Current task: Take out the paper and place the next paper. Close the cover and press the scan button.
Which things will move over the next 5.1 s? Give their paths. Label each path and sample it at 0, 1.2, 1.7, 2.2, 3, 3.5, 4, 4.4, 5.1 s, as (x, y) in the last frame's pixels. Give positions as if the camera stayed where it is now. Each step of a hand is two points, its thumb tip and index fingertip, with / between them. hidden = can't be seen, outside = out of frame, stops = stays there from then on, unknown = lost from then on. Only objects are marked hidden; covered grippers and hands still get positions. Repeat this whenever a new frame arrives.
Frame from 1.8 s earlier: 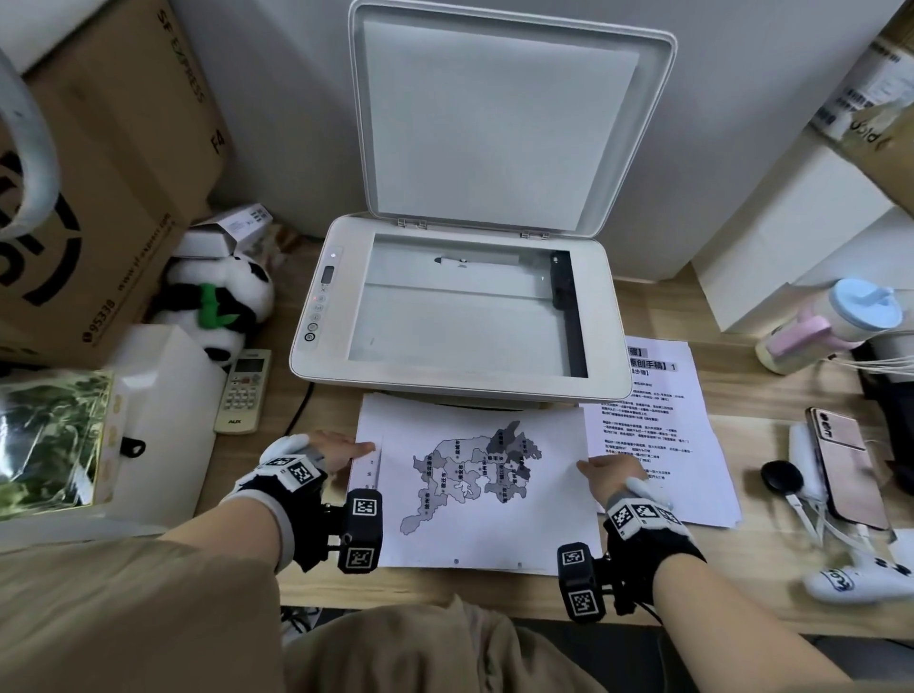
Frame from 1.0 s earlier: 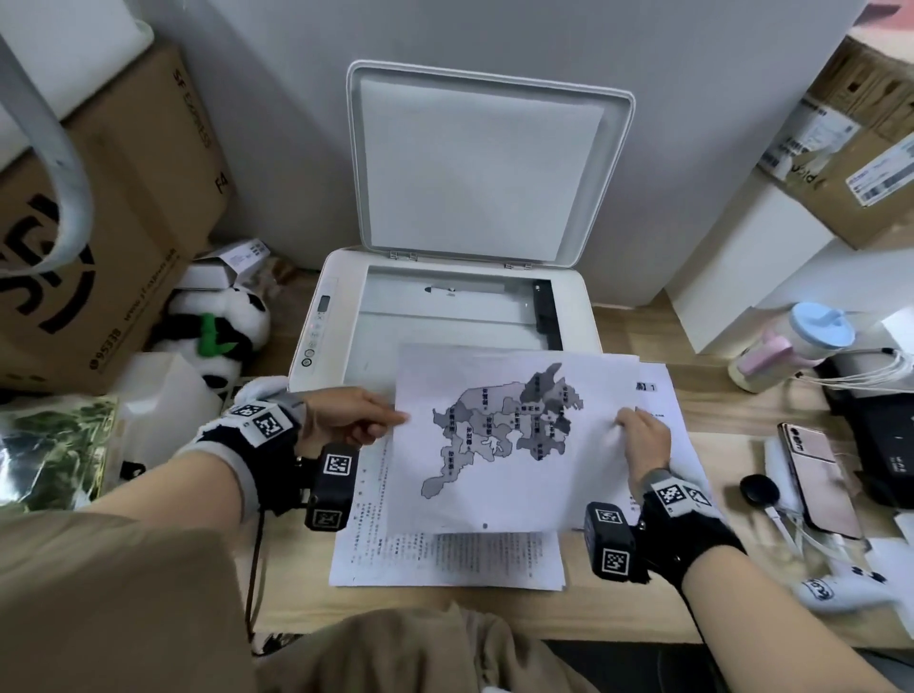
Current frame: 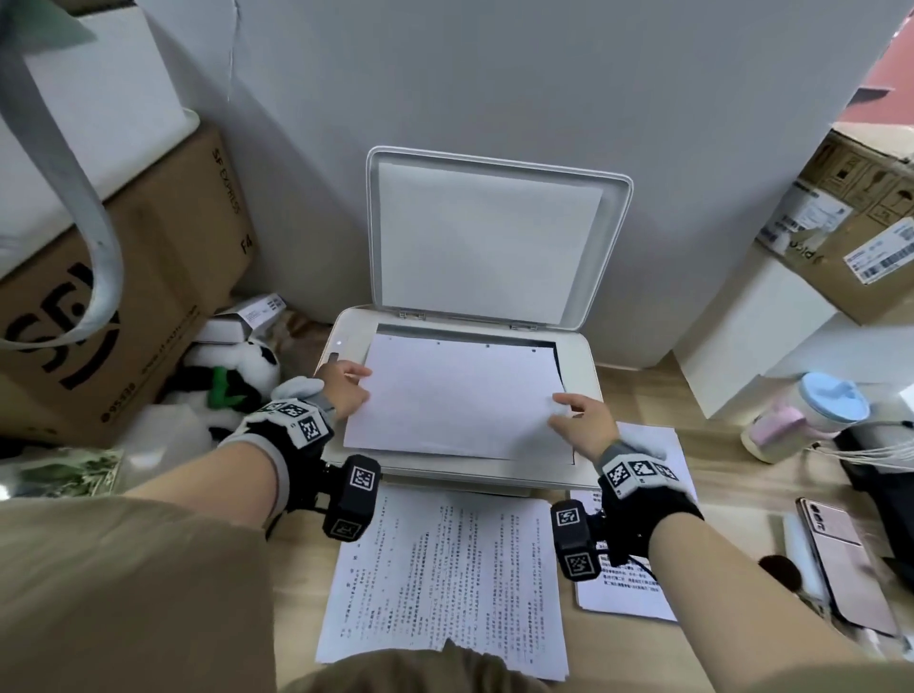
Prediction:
white HP scanner lid: (491, 240) (491, 240) (491, 240) (492, 245) (468, 384) stops
left hand: (361, 396)/(367, 376) (396, 410)/(388, 378) (388, 289)/(364, 266) (361, 248)/(367, 235) (345, 383)/(344, 385) (354, 393)/(345, 389) (329, 377)/(313, 387) (319, 382)/(311, 385) (293, 413)/(296, 409)
right hand: (554, 418)/(554, 398) (530, 426)/(544, 394) (582, 388)/(579, 370) (595, 380)/(593, 366) (601, 420)/(602, 412) (614, 428)/(606, 418) (612, 427)/(606, 430) (606, 424)/(601, 427) (611, 450)/(606, 445)

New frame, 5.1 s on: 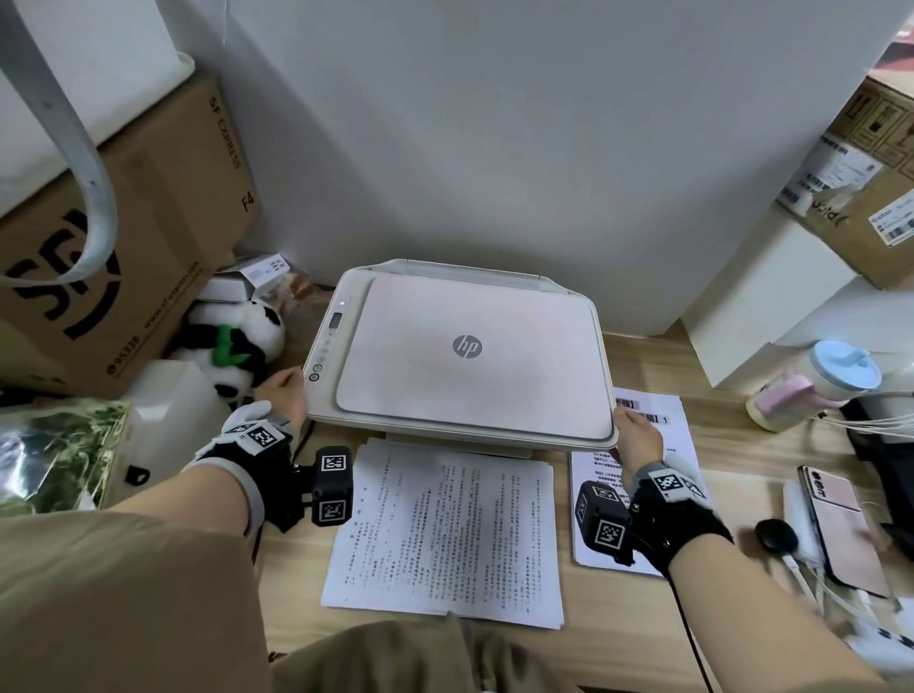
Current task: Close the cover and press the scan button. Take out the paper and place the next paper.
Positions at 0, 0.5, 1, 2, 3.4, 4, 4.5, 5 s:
white HP scanner lid: (471, 351) (471, 351) (471, 351) (471, 351) (471, 351) (495, 256) (499, 201) (497, 195)
left hand: (297, 370)/(300, 368) (291, 379)/(297, 372) (289, 379)/(296, 373) (290, 378)/(299, 372) (340, 345)/(334, 348) (344, 237)/(354, 230) (378, 181)/(391, 156) (374, 262)/(377, 247)
right hand: (614, 413)/(609, 408) (618, 412)/(610, 405) (622, 414)/(615, 406) (625, 415)/(616, 406) (618, 394)/(606, 387) (604, 357)/(592, 349) (542, 361)/(563, 346) (552, 355)/(565, 344)

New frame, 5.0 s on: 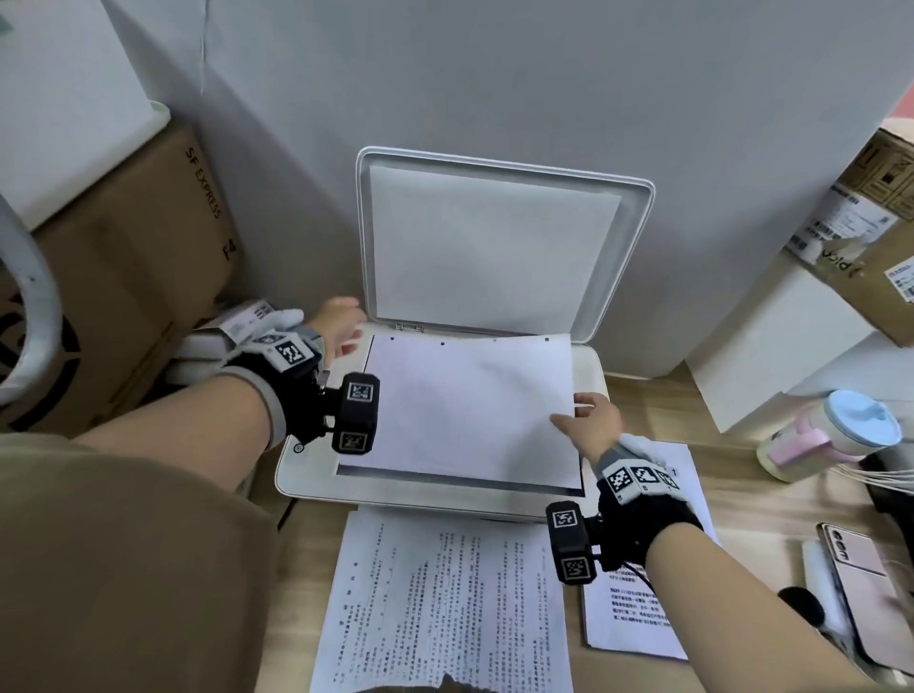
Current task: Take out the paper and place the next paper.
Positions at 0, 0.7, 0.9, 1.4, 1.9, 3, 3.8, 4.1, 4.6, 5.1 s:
paper sheet with printed map: (464, 407) (485, 374) (493, 404) (486, 464) (595, 425) (677, 575) (667, 601) stops
paper sheet with dense small text: (447, 606) (447, 606) (447, 606) (447, 606) (447, 606) (447, 606) (447, 606) (446, 609) (458, 607) (464, 621)
left hand: (362, 320)/(366, 301) (362, 346)/(385, 346) (369, 372)/(395, 377) (364, 435)/(361, 423) (402, 395)/(421, 413) (380, 538)/(385, 550) (342, 560)/(344, 561) (348, 572)/(339, 562) (358, 566)/(346, 567) (358, 565)/(340, 570)
right hand: (555, 415)/(568, 401) (597, 389)/(600, 383) (605, 416)/(599, 409) (575, 459)/(574, 460) (640, 465)/(644, 485) (646, 637)/(669, 639) (555, 582)/(559, 582) (544, 571)/(559, 594) (565, 584)/(571, 589) (573, 605)/(565, 598)

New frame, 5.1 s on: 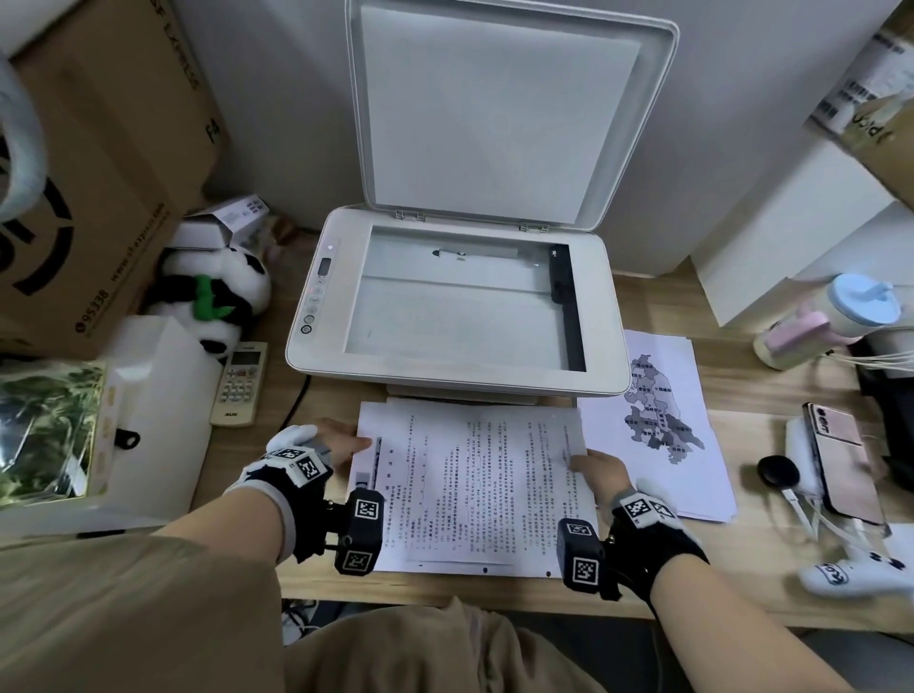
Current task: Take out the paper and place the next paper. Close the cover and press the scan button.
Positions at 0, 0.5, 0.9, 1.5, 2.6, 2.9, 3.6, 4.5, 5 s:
paper sheet with dense small text: (471, 486) (524, 435) (516, 245) (466, 294) (464, 298) (469, 299) (466, 298) (466, 298) hidden
white HP scanner lid: (501, 114) (501, 114) (501, 114) (501, 114) (501, 114) (501, 114) (503, 109) (478, 271) (475, 295)
left hand: (372, 441)/(355, 448) (420, 405)/(396, 412) (386, 193)/(393, 217) (352, 304)/(358, 286) (400, 313)/(390, 277) (401, 313)/(390, 281) (366, 146)/(336, 108) (349, 266)/(341, 272) (339, 294)/(340, 295)
right hand: (571, 469)/(564, 464) (638, 398)/(633, 411) (649, 259)/(642, 259) (573, 317)/(572, 304) (544, 326)/(558, 295) (546, 326)/(560, 296) (598, 268)/(597, 257) (621, 294)/(615, 304) (615, 323)/(618, 325)

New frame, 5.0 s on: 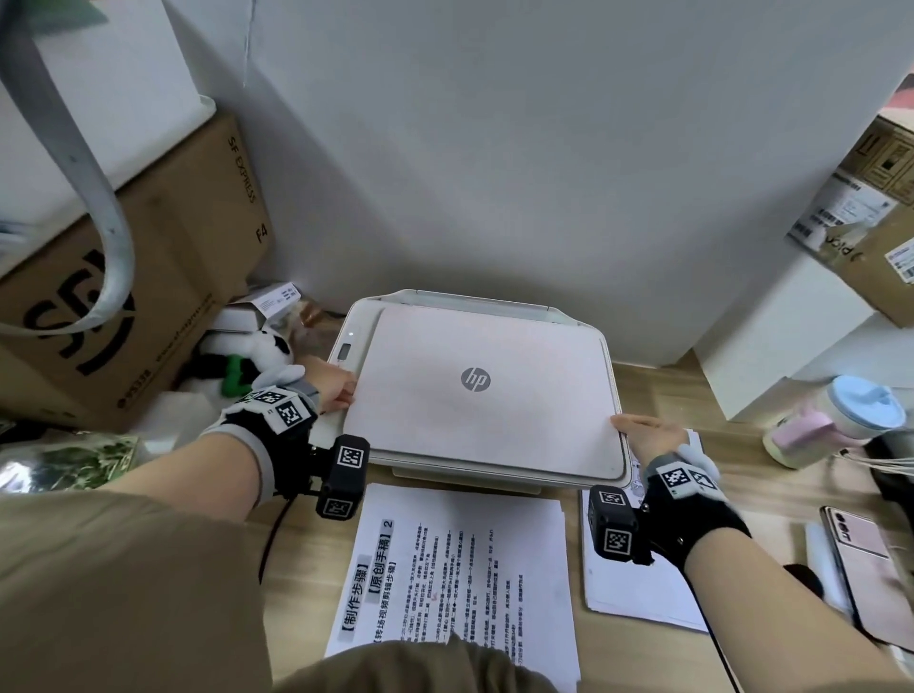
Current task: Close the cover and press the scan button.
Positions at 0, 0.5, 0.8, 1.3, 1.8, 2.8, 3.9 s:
left hand: (354, 378)/(354, 380) (361, 360)/(334, 366) (331, 372)/(327, 368) (307, 395)/(310, 393) (300, 411)/(310, 399) stops
right hand: (615, 416)/(617, 419) (617, 416)/(606, 431) (619, 421)/(608, 434) (625, 438)/(610, 440) (628, 446)/(615, 438) stops

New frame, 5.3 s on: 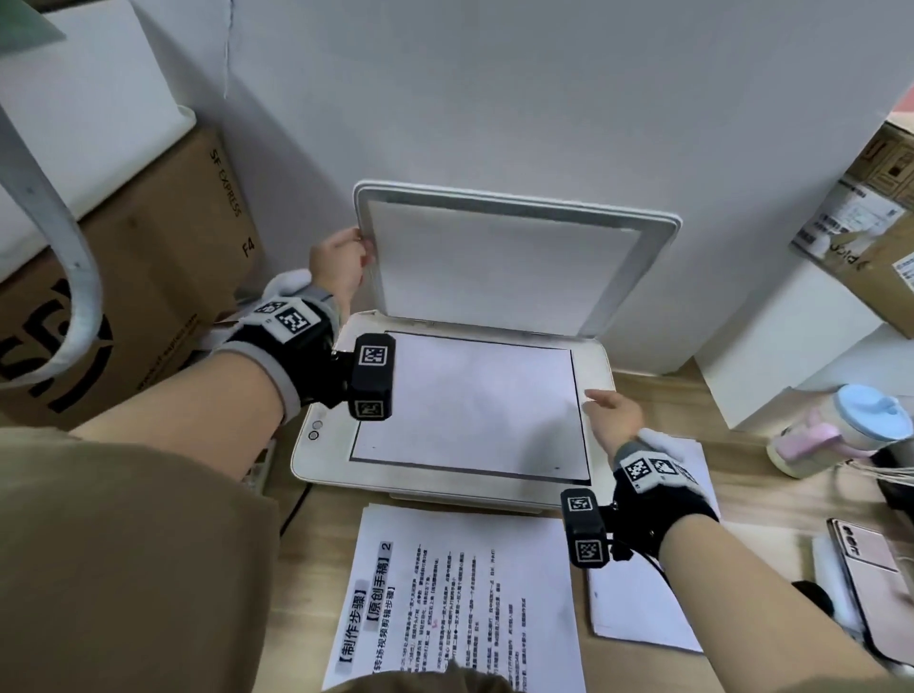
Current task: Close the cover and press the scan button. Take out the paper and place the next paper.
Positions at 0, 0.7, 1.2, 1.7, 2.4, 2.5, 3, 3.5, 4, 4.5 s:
paper sheet with dense small text: (474, 404) (469, 403) (487, 399) (514, 358) (494, 435) (500, 437) (629, 386) (690, 505) (668, 540) (670, 546)
left hand: (359, 254)/(376, 235) (377, 280)/(366, 254) (369, 384)/(375, 366) (386, 351)/(409, 353) (379, 423)/(381, 409) (381, 421)/(386, 407) (434, 443)/(426, 471) (396, 545)/(402, 557) (371, 534)/(377, 544) (361, 536)/(361, 541)
right hand: (586, 407)/(582, 394) (558, 413)/(561, 411) (577, 397)/(569, 397) (614, 381)/(618, 372) (596, 452)/(601, 441) (591, 460)/(587, 459) (661, 480)/(669, 501) (678, 591)/(681, 588) (673, 630)/(672, 635) (582, 565)/(579, 564)

